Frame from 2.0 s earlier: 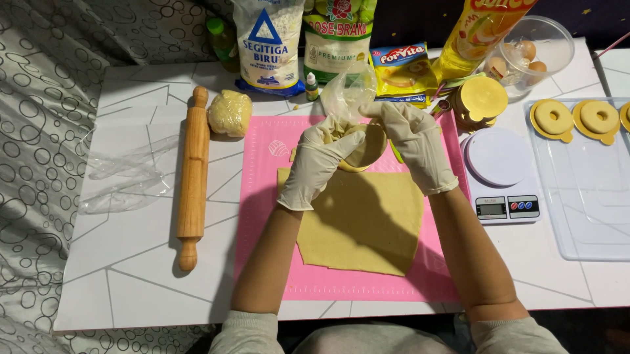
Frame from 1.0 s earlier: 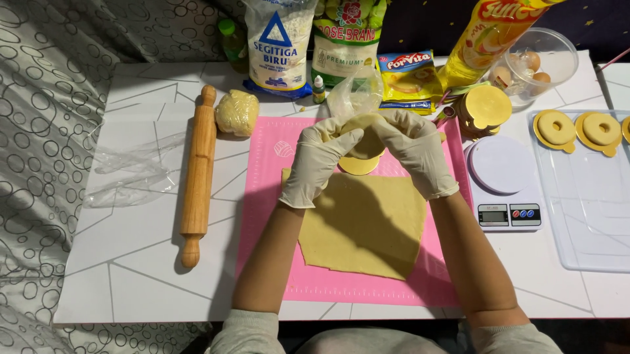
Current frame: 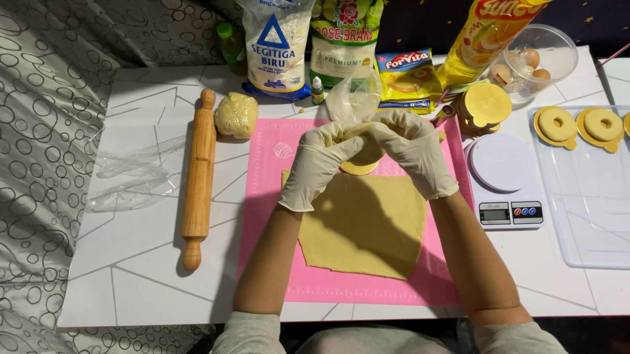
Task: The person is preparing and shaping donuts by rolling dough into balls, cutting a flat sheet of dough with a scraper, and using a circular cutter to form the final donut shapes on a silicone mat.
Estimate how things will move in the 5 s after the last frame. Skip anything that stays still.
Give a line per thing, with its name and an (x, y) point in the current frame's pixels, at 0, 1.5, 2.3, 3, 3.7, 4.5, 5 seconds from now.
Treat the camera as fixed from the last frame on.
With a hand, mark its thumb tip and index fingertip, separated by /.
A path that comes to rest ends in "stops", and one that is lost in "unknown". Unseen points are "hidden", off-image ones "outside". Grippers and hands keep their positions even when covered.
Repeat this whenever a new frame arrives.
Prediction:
round dough piece (donut): (363, 143) (362, 127) (359, 119) (362, 134) (365, 140) (365, 140) (358, 133)
left hand: (380, 136)/(372, 134) (361, 126)/(351, 111) (355, 121)/(347, 104) (360, 127)/(349, 125) (359, 129)/(352, 128) (372, 129)/(364, 128) (362, 121)/(352, 119)
right hand: (364, 131)/(368, 123) (361, 120)/(365, 115) (373, 120)/(371, 113) (370, 127)/(373, 121) (356, 132)/(361, 122) (366, 126)/(369, 114) (361, 128)/(364, 117)

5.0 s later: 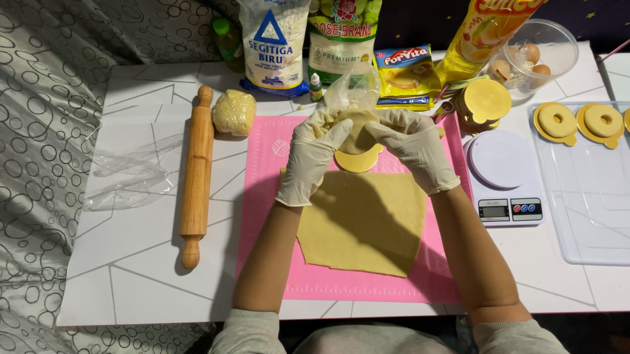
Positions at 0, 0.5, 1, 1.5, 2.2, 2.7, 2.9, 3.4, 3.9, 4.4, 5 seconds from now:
round dough piece (donut): (356, 131) (361, 142) (363, 147) (359, 134) (366, 130) (372, 125) (372, 129) (366, 133) (359, 131) (361, 135) (362, 128)
left hand: (361, 119)/(350, 116) (375, 131)/(366, 131) (379, 137)/(372, 132) (362, 121)/(359, 121) (378, 134)/(368, 126) (369, 133)/(363, 126) (368, 135)/(362, 129) (371, 131)/(361, 127) (368, 119)/(359, 112) (356, 120)/(354, 119) (371, 125)/(360, 117)
right hand: (360, 125)/(363, 115) (365, 126)/(367, 117) (373, 118)/(377, 122) (374, 121)/(377, 124) (355, 134)/(361, 119) (352, 138)/(357, 118) (362, 129)/(364, 118) (379, 120)/(378, 121) (368, 122)/(369, 118) (368, 120)/(367, 121) (376, 121)/(376, 119)

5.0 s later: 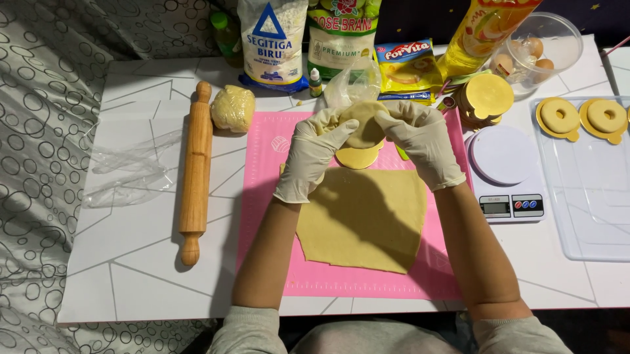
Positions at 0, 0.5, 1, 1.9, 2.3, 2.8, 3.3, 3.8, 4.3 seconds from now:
round dough piece (donut): (362, 124) (367, 129) (361, 118) (357, 113) (358, 113) (364, 119) (357, 144) stops
left hand: (371, 121)/(360, 112) (376, 125)/(363, 111) (367, 115)/(353, 103) (354, 110)/(347, 95) (358, 112)/(347, 91) (354, 121)/(348, 103) (342, 130)/(344, 129) (340, 136)/(337, 134) (335, 144)/(333, 148)
right hand: (377, 117)/(376, 115) (382, 113)/(380, 112) (359, 122)/(362, 105) (358, 125)/(362, 106) (355, 120)/(360, 99) (370, 113)/(368, 110) (359, 137)/(357, 136) (360, 131)/(358, 136) (371, 138)/(370, 136)

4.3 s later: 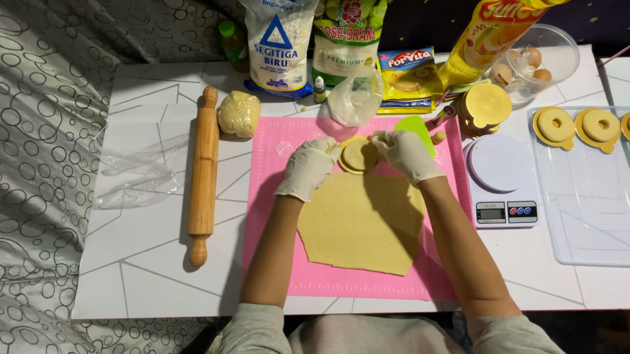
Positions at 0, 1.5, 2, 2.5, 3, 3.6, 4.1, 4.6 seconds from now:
small metal tube cutter: (446, 113) (378, 141) (374, 143) (378, 143) (378, 164) (382, 168) (380, 142) (377, 138)
left hand: (339, 150)/(337, 154) (349, 160)/(352, 138) (352, 158)/(354, 136) (353, 156)/(354, 139) (373, 167)/(374, 162) (380, 172)/(379, 156) (345, 158)/(349, 149) (349, 159)/(351, 150)
right hand: (374, 144)/(373, 141) (381, 146)/(378, 133) (366, 155)/(382, 142) (381, 142)/(376, 126) (379, 147)/(377, 148) (386, 151)/(389, 160) (372, 141)/(371, 126) (371, 144)/(374, 135)

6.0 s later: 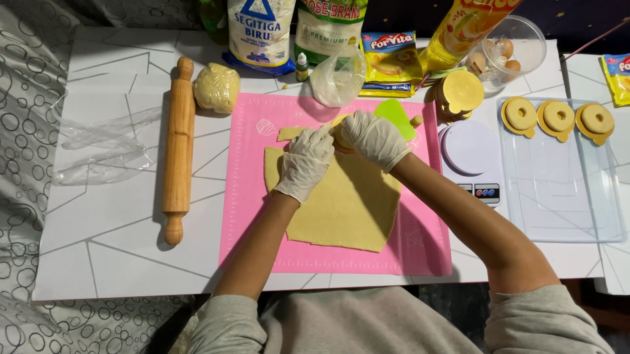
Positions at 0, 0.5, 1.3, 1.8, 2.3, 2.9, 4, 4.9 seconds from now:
small metal tube cutter: hidden hidden hidden hidden hidden (385, 122) (433, 115) (423, 114)
left hand: (335, 146)/(335, 136) (334, 145)/(332, 135) (336, 148)/(333, 136) (337, 147)/(332, 127) (349, 148)/(339, 132) (338, 139)/(330, 121) (320, 131)/(322, 119) (320, 133)/(324, 124)
right hand: (346, 131)/(352, 129) (349, 131)/(353, 129) (344, 129)/(351, 128) (347, 135)/(353, 133) (344, 130)/(351, 128) (391, 117)/(401, 103) (440, 104)/(448, 120) (429, 101)/(442, 116)

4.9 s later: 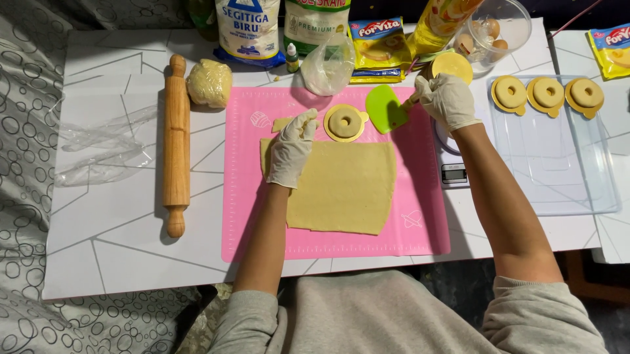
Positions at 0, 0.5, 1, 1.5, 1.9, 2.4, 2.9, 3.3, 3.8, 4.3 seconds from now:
round dough piece (donut): (345, 122) (345, 122) (345, 122) (345, 122) (345, 122) (345, 122) (345, 122) (345, 119) (406, 117) (605, 132)
round gold cake board with tab: (345, 124) (345, 124) (345, 124) (345, 124) (345, 124) (345, 124) (345, 124) (343, 121) (403, 119) (602, 134)
small metal tube cutter: (413, 99) (412, 99) (414, 98) (406, 93) (404, 91) (410, 85) stops
left hand: (312, 122)/(315, 112) (311, 122)/(315, 113) (311, 123)/(315, 114) (311, 124)/(315, 115) (311, 124)/(315, 115) (332, 140)/(322, 117) (334, 137)/(323, 119) (325, 121)/(324, 106) (330, 127)/(334, 128) (321, 156)/(316, 160)
right hand: (417, 86)/(431, 100) (415, 90)/(426, 97) (426, 87)/(429, 95) (418, 85)/(430, 94) (419, 81)/(427, 94) (373, 123)/(376, 116) (360, 124)/(358, 109) (360, 123)/(363, 110) (421, 124)/(420, 118) (606, 156)/(614, 149)

